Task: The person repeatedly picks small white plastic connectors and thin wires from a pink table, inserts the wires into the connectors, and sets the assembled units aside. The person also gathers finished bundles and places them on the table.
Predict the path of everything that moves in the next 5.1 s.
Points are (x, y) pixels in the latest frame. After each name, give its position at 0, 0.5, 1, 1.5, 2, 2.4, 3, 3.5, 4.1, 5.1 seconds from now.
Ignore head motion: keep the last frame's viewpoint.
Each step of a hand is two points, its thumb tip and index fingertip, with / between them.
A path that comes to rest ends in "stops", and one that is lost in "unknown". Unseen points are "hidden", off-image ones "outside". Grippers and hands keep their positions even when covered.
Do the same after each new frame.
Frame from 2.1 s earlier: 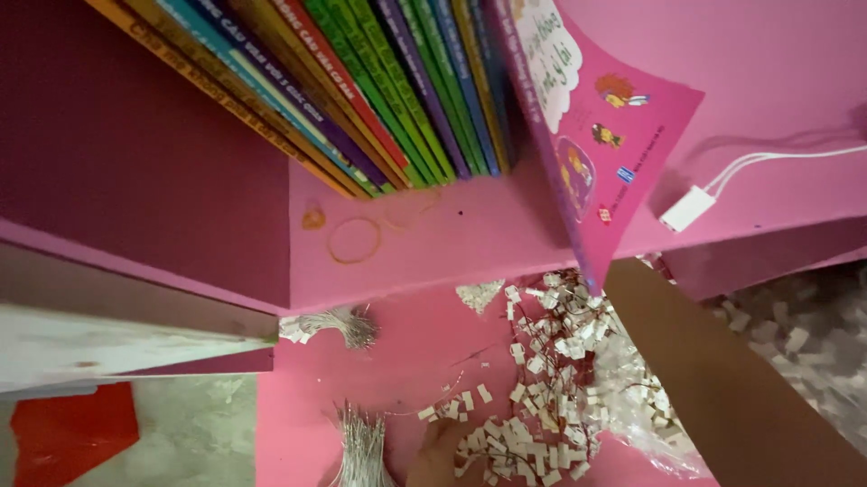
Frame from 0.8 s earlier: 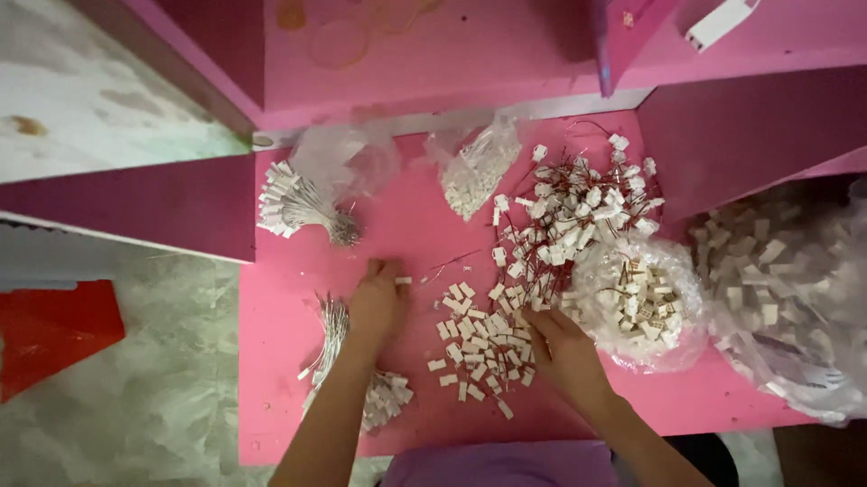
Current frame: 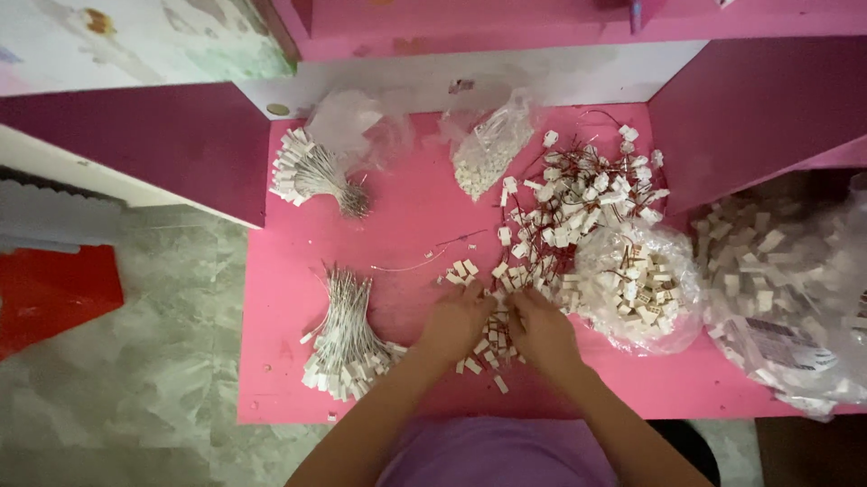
red wires with white plug: hidden hidden (437, 358) (436, 342) (463, 338) (470, 324) (483, 324) (492, 326) (451, 405) (451, 402)
small white connector housing: hidden hidden hidden (517, 304) hidden hidden hidden (508, 315) (511, 324) (501, 317)
left hand: (476, 324)/(492, 304) (453, 323)/(452, 309) (436, 342)/(441, 344) (433, 324)/(439, 330) (457, 321)/(469, 319) (468, 329)/(470, 314) (471, 326)/(476, 321) (488, 344)/(494, 341) (471, 344)/(477, 353) (484, 347)/(481, 356)
right hand: (508, 319)/(508, 305) (479, 309)/(488, 284) (492, 305)/(491, 285) (521, 290)/(513, 292) (476, 334)/(468, 335) (472, 348)/(470, 324) (510, 322)/(499, 332) (515, 318)/(509, 327) (519, 334)/(492, 296) (515, 315)/(493, 301)

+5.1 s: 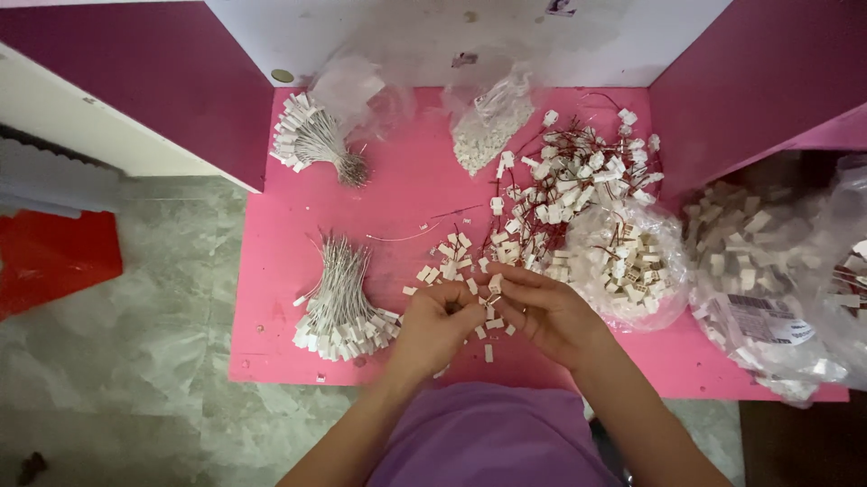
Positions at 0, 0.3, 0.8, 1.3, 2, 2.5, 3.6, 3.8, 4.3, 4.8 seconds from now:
red wires with white plug: (443, 363) (442, 364) (439, 367) (436, 356) (456, 308) (457, 306) (497, 282) (496, 286) (488, 314) (499, 320)
small white connector housing: (496, 283) (501, 287) (497, 294) (487, 300) (498, 285) (494, 279) (496, 266) (496, 272) (488, 306) (538, 287)
left hand: (478, 311)/(474, 320) (477, 310)/(473, 319) (480, 314)/(474, 322) (473, 307)/(469, 320) (424, 235)/(420, 235) (423, 231)/(415, 226) (481, 278)/(483, 260) (485, 286)/(484, 266) (479, 314)/(481, 296) (384, 304)/(378, 297)
right hand: (510, 281)/(489, 268) (521, 281)/(505, 276) (516, 282)/(502, 280) (499, 293)/(485, 291) (506, 279)/(499, 282) (500, 270)/(493, 277) (512, 265)/(507, 265) (514, 269)/(510, 269) (502, 298)/(496, 302) (546, 279)/(540, 278)

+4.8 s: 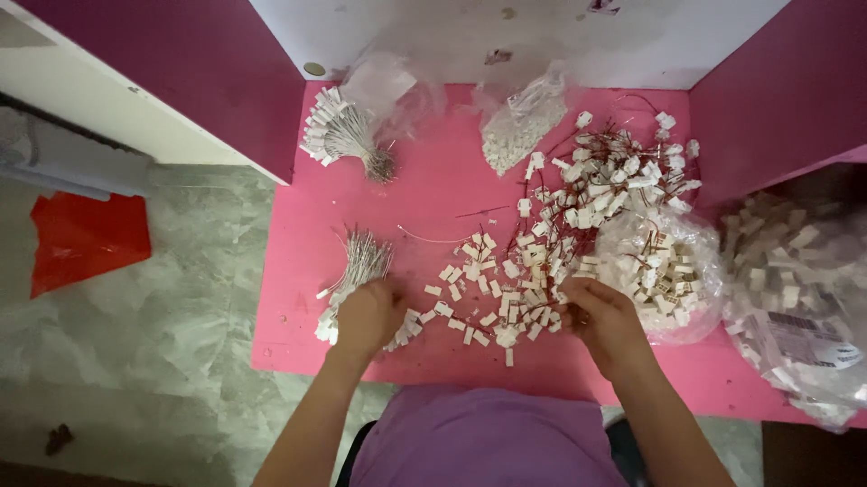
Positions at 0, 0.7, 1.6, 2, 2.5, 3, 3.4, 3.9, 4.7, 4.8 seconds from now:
red wires with white plug: (519, 326) (518, 330) (492, 364) (489, 362) (492, 358) (458, 369) (487, 345) (514, 374) (523, 352) (536, 351)
white wire pair with connector: hidden hidden hidden hidden hidden (430, 301) (424, 290) (446, 262) (459, 324) (468, 324)
small white connector housing: (561, 296) (559, 303) hidden hidden hidden (453, 319) (453, 312) (476, 305) (530, 290) (537, 283)
left hand: (404, 301)/(399, 294) (416, 252)/(418, 237) (376, 290)/(352, 261) (373, 270)/(363, 272) (387, 282)/(369, 252) (420, 304)/(419, 290) (409, 307)/(416, 291) (404, 285)/(408, 276) (483, 281)/(497, 289) (492, 291)/(508, 302)
right hand: (571, 288)/(564, 287) (567, 286)/(560, 293) (494, 294)/(487, 307) (503, 300)/(499, 311) (511, 289)/(507, 308) (443, 302)/(437, 315) (440, 300)/(440, 312) (469, 300)/(462, 305) (516, 263)/(500, 263) (524, 251)/(505, 255)

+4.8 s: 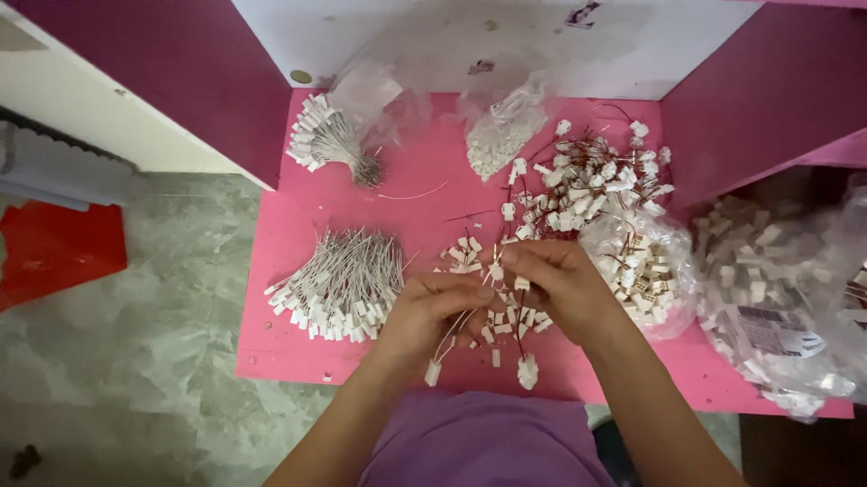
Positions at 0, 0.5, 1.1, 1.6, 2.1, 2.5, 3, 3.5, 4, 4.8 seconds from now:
red wires with white plug: (523, 349) (511, 340) (511, 344) (532, 292) (542, 287) (550, 283) (559, 278) (583, 286) (562, 291) (523, 299)
white wire pair with connector: (457, 325) (456, 334) (477, 314) (469, 319) (495, 300) (514, 286) (534, 271) (570, 285) (550, 289) (513, 296)
small white connector housing: (522, 283) (524, 287) (531, 291) (522, 278) (542, 273) (556, 270) (573, 266) (602, 279) (581, 284) (543, 292)
left hand: (479, 291)/(494, 302) (490, 297)/(506, 312) (491, 292)/(510, 305) (489, 300)/(500, 322) (494, 293)/(501, 315) (494, 295)/(490, 309) (480, 287)/(480, 279) (508, 336)/(507, 332) (526, 277)/(527, 273) (535, 302)/(541, 283)
right hand: (509, 252)/(490, 256) (514, 261)/(507, 262) (525, 264)/(513, 261) (532, 255)/(516, 263) (511, 266)/(501, 262) (505, 272)/(498, 263) (574, 248)/(565, 254) (608, 262)/(596, 273) (542, 287)/(529, 292) (556, 277)/(554, 282)

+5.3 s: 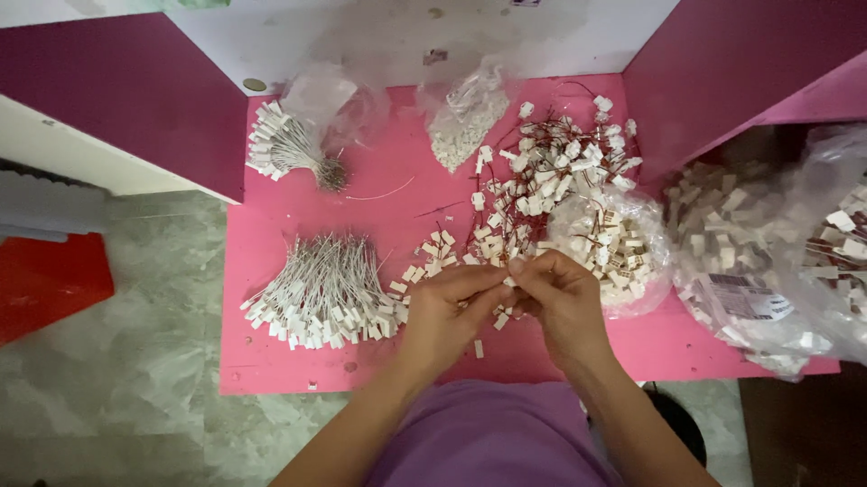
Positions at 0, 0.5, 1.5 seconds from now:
red wires with white plug: (528, 313) (552, 331) (551, 323)
white wire pair with connector: (520, 309) (547, 326) (545, 316)
small white connector housing: (511, 281) (585, 317) (577, 309)
left hand: (503, 295)/(508, 274) (441, 285)/(443, 279) (433, 315)/(440, 302)
right hand: (521, 266)/(524, 278) (587, 306)/(581, 313) (461, 317)/(457, 303)

